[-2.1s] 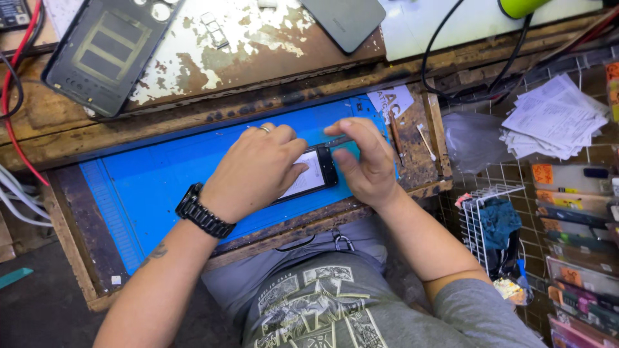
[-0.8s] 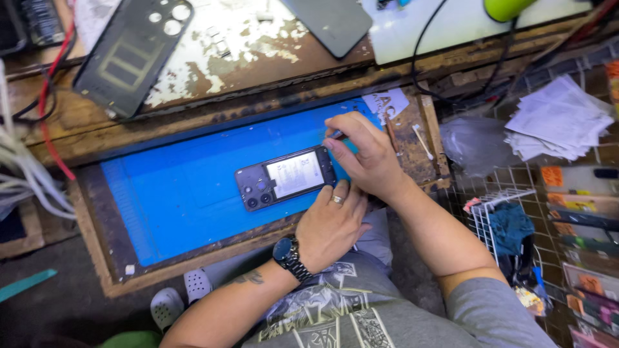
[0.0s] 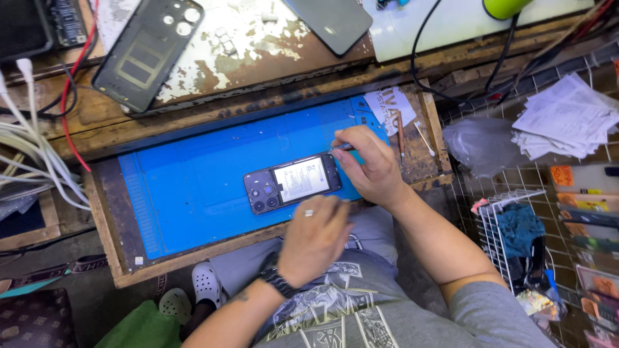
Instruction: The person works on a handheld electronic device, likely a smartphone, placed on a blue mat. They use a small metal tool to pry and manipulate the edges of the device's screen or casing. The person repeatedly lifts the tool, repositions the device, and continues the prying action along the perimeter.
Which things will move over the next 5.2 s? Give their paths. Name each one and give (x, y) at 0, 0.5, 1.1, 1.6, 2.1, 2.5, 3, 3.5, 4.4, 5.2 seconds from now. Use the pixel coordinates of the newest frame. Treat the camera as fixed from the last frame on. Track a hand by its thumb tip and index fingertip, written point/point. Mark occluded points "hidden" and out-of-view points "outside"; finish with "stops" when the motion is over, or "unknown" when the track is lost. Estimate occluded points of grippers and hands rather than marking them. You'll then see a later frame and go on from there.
opened smartphone with white battery label: (292, 182) (299, 180) (278, 169) (278, 169) (278, 169) (278, 169) (270, 198) (281, 194) stops
small metal screwdriver: (340, 147) (374, 138) (403, 147) (445, 129) (447, 152) (394, 156) (258, 154) (312, 143) hidden (255, 153)
left hand: (349, 229)/(344, 204) (291, 207)/(285, 158) (207, 189)/(182, 163) (126, 219)/(93, 220) (131, 248)/(125, 256) (253, 218)/(231, 180) (256, 224)/(244, 188) (248, 167)/(243, 163) (246, 167)/(238, 166) (241, 167)/(234, 169)
right hand: (338, 150)/(342, 133) (370, 135)/(383, 107) (397, 150)/(404, 142) (433, 129)/(444, 126) (438, 153)/(449, 154) (387, 154)/(389, 139) (259, 155)/(257, 151) (315, 145)/(315, 132) (339, 143)/(335, 133) (262, 154)/(266, 148)

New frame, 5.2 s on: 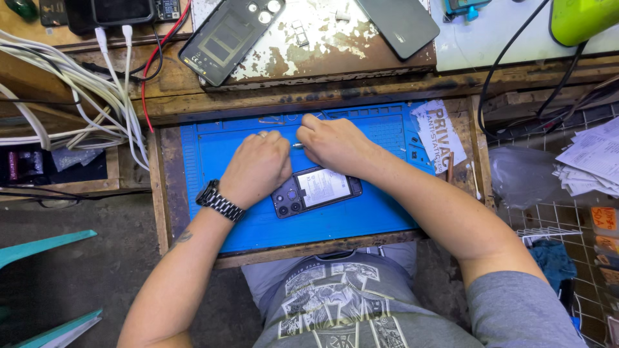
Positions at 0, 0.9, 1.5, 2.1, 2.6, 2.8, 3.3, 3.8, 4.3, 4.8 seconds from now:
opened smartphone with white battery label: (315, 189) (315, 189) (315, 189) (315, 189) (315, 189) (315, 189) (318, 185) (318, 172) stops
small metal screwdriver: (299, 146) (306, 148) (512, 171) (392, 137) (506, 140) (459, 154) (392, 139) (407, 128) (378, 139) (373, 141)
left hand: (284, 157)/(278, 158) (232, 159)/(226, 141) (272, 133)/(263, 128) (255, 153)/(254, 139) (251, 181)/(244, 152) (282, 192)/(273, 159) (307, 207)/(306, 165) (307, 199)/(305, 149) (303, 139)/(299, 121) (316, 149)/(314, 137)
right hand: (305, 148)/(310, 142) (316, 152)/(320, 146) (510, 169)/(511, 162) (395, 139)/(400, 136) (493, 133)/(503, 130) (452, 157)/(456, 142) (393, 146)/(389, 128) (400, 122)/(406, 99) (367, 145)/(390, 117) (365, 146)/(383, 121)

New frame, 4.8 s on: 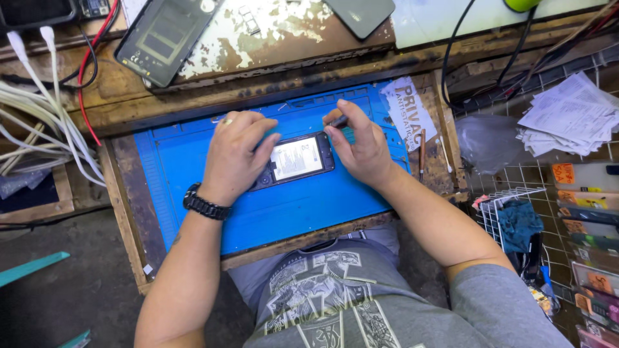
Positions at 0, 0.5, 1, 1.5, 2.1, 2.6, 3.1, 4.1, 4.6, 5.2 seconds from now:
small metal screwdriver: (335, 125) (318, 134) (322, 135) (364, 116) (358, 121) (357, 122) (357, 117) (338, 128) (333, 132) (329, 134)
dark phone back cover with camera holes: (167, 32) (167, 32) (167, 32) (167, 32) (186, 33) (180, 33) (185, 30) stops
left hand: (277, 139)/(274, 127) (316, 142)/(308, 140) (317, 141)/(309, 140) (200, 56)/(193, 63) (170, 36)/(171, 34) (215, 86)/(169, 47) (234, 84)/(184, 52) (308, 161)/(302, 140) stops
right hand: (328, 130)/(341, 103) (323, 136)/(321, 117) (329, 138)/(329, 117) (361, 125)/(380, 97) (355, 126)/(370, 101) (352, 128)/(365, 101) (352, 125)/(370, 93) (337, 133)/(344, 111) (330, 142)/(336, 121) (333, 133)/(327, 116)

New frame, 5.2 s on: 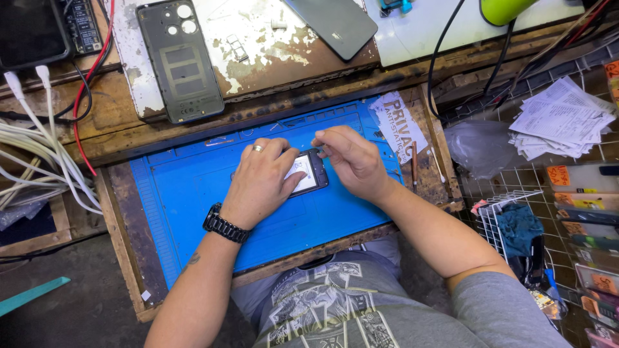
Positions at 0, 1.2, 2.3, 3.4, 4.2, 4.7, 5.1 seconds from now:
right hand: (325, 147)/(318, 132) (324, 148)/(323, 130) (332, 151)/(331, 129) (329, 156)/(331, 137) (321, 162)/(322, 148) (320, 159)/(315, 139) (322, 155)/(316, 137)

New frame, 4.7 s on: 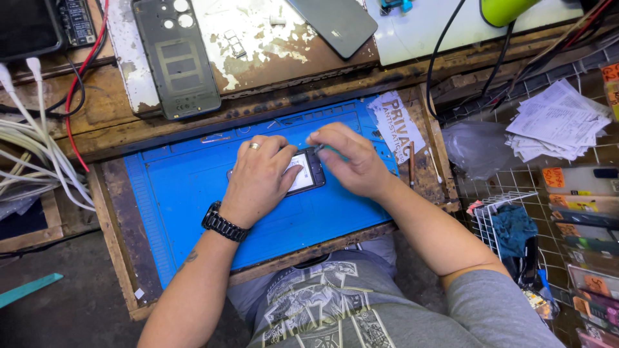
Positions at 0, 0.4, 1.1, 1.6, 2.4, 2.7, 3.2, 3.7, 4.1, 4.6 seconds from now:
small metal screwdriver: (318, 148) (317, 149) (318, 148) (321, 149) (323, 150) (323, 151) (340, 138) (352, 133) (354, 131) (343, 141)
left hand: (299, 171)/(293, 154) (299, 171)/(293, 155) (299, 171)/(293, 154) (298, 169)/(292, 150) (298, 171)/(293, 153) (300, 173)/(295, 153) (307, 163)/(309, 157) (317, 165)/(310, 160) (314, 155)/(307, 155) (179, 101)/(176, 103)
right hand: (318, 157)/(314, 138) (320, 153)/(315, 136) (324, 150)/(317, 132) (325, 154)/(319, 134) (326, 157)/(319, 135) (329, 156)/(323, 135) (340, 145)/(349, 116) (352, 141)/(368, 111) (353, 140)/(369, 110) (339, 150)/(353, 118)

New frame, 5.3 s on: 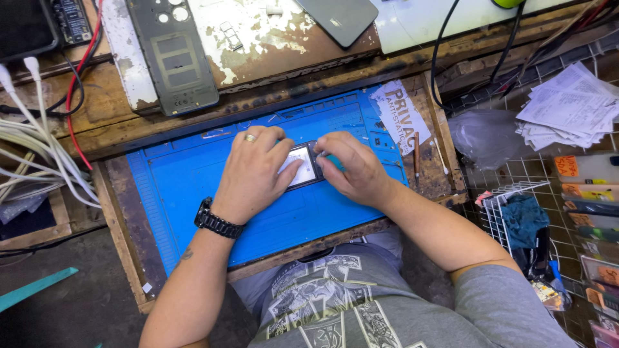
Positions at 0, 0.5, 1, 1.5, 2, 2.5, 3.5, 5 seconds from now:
left hand: (299, 165)/(290, 149) (312, 191)/(311, 148) (310, 189)/(312, 149) (312, 187)/(314, 157) (316, 166)/(317, 153) (317, 165)/(315, 158) (315, 165)/(315, 157) (319, 179)/(316, 149)
right hand: (321, 162)/(323, 143) (321, 161)/(318, 149) (322, 161)/(316, 148) (323, 164)/(313, 151) (322, 163)/(313, 148) (324, 155)/(323, 135) (322, 165)/(318, 148) (329, 157)/(324, 144)

